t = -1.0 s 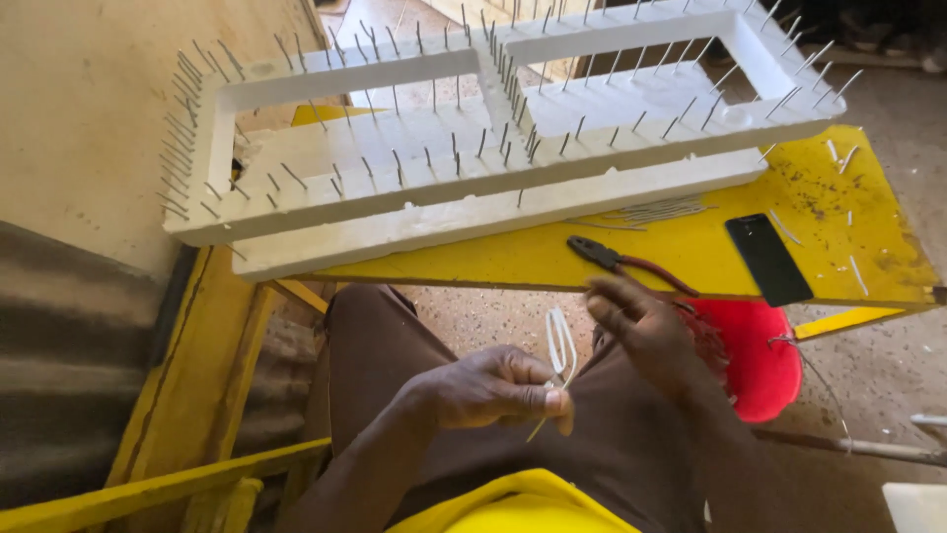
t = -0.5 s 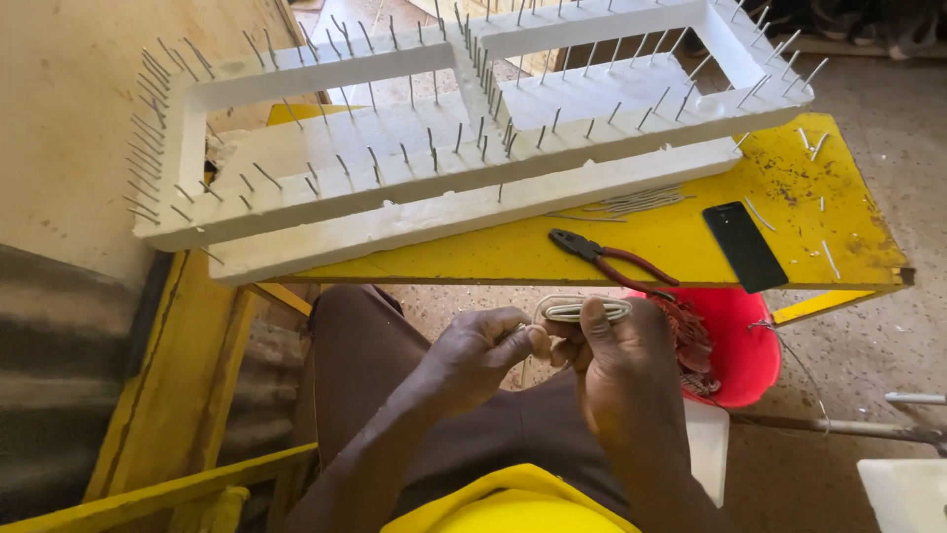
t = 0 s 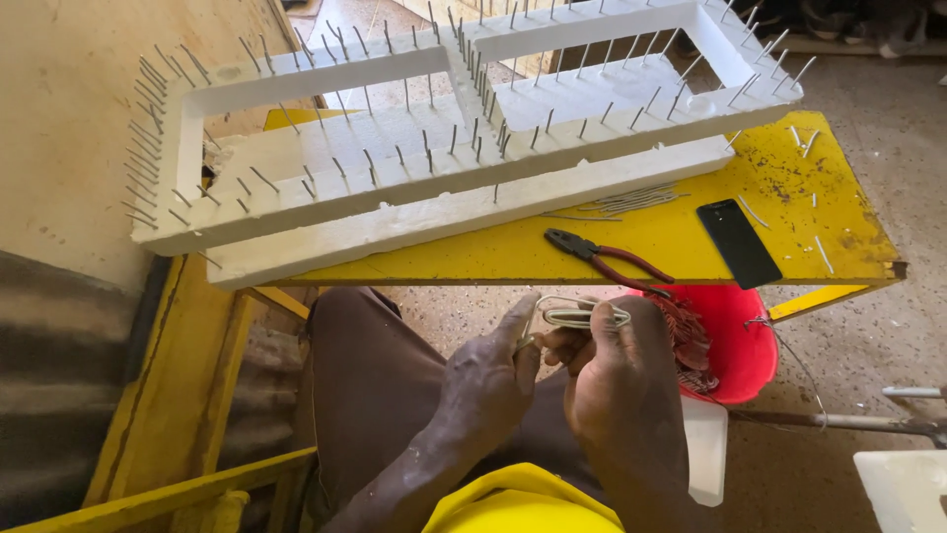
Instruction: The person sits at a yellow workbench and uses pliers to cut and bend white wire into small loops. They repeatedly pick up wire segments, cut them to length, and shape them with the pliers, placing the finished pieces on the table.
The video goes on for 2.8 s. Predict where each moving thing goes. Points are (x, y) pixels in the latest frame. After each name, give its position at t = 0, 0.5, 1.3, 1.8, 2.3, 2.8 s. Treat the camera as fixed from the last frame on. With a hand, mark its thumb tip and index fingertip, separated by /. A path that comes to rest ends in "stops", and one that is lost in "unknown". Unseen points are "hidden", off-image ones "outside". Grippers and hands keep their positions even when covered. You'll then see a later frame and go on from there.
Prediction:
looped white wire: (582, 315) (604, 315) (603, 318) (610, 326) (608, 313) (595, 312)
left hand: (533, 338)/(530, 290) (544, 352)/(545, 301) (550, 364)/(558, 308) (539, 386)/(568, 337) (543, 382)/(559, 334) (530, 378)/(538, 329)
right hand: (598, 354)/(572, 332) (622, 305)/(591, 311) (619, 297)/(593, 312) (606, 298)/(592, 322) (605, 287)/(591, 309) (599, 283)/(565, 338)

